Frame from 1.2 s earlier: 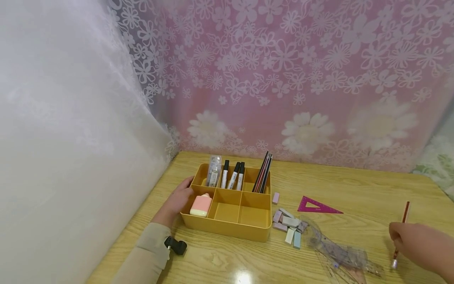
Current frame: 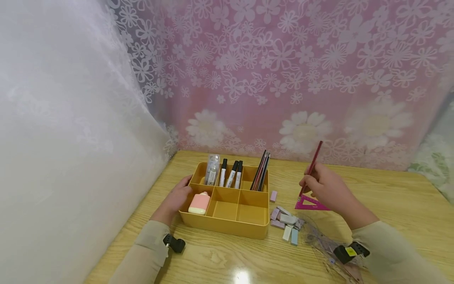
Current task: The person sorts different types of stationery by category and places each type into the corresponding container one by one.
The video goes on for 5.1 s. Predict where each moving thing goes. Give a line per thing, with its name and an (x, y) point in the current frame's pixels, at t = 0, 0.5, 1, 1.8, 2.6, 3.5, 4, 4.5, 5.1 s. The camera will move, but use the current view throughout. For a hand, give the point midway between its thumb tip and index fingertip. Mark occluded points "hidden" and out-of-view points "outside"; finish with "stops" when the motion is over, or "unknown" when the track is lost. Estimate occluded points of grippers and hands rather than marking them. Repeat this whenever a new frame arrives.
red pencil: (311, 169) (279, 156) (259, 158) (254, 169) hidden hidden hidden hidden hidden
clear protractor: (309, 230) (309, 230) (309, 230) (309, 230) (309, 230) (309, 230) (308, 230) (306, 223) (314, 218)
right hand: (307, 176) (277, 162) (259, 160) (262, 162) (293, 179) (312, 217) (306, 223) (307, 221) (314, 214)

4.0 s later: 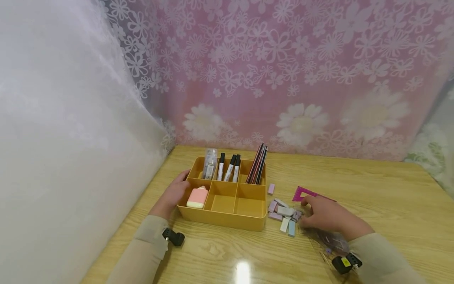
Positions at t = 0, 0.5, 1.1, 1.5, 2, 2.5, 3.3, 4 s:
clear protractor: (305, 221) (303, 214) (311, 210) (314, 211) (298, 192) (250, 180) (224, 204) (224, 204)
right hand: (303, 214) (304, 212) (311, 206) (314, 207) (296, 184) (254, 174) (234, 189) (253, 189)

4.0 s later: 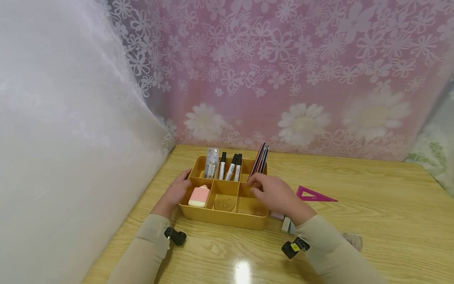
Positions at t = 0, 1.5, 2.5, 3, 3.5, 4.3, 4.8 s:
clear plastic ruler: hidden (331, 261) (314, 233) (277, 214) (236, 189) (233, 192) (232, 195)
right hand: (254, 188) (325, 229) (311, 203) (285, 184) (249, 164) (240, 175) (251, 180)

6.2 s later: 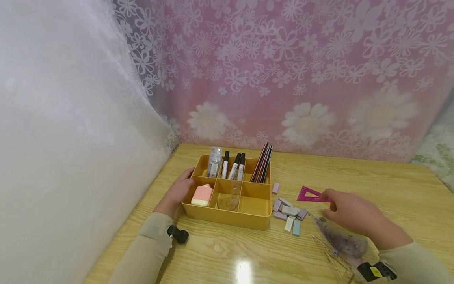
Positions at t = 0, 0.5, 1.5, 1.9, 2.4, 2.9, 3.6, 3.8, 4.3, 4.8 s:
clear straight ruler: hidden hidden (324, 234) (317, 221) (276, 197) (240, 181) (224, 189) stops
right hand: (324, 207) (322, 218) (325, 216) (323, 201) (286, 171) (252, 156) (229, 172) (230, 172) (233, 171) (261, 176)

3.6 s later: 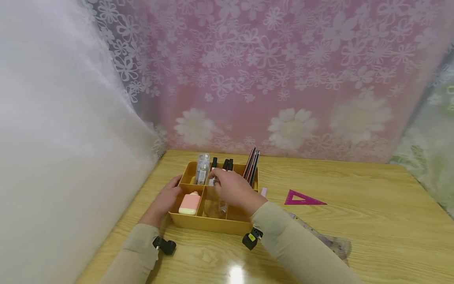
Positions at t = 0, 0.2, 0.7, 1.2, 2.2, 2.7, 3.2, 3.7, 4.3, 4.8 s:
translucent purple protractor: (335, 245) (335, 245) (335, 245) (335, 245) (335, 245) (335, 245) (332, 247) (327, 245) (314, 234) (275, 213)
right hand: (216, 179) (217, 179) (220, 178) (248, 181) (300, 215) (317, 230) (322, 237) (316, 237) (309, 218) (284, 200)

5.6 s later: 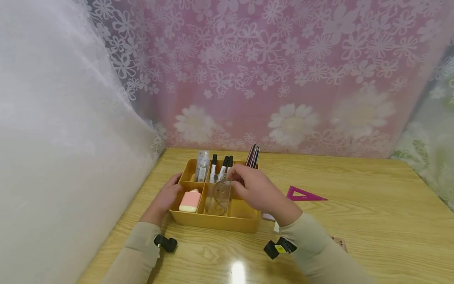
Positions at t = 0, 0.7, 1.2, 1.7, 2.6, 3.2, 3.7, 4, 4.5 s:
translucent purple protractor: (222, 194) (214, 203) stops
right hand: (234, 181) (232, 188) (247, 190) (275, 189) (297, 194) stops

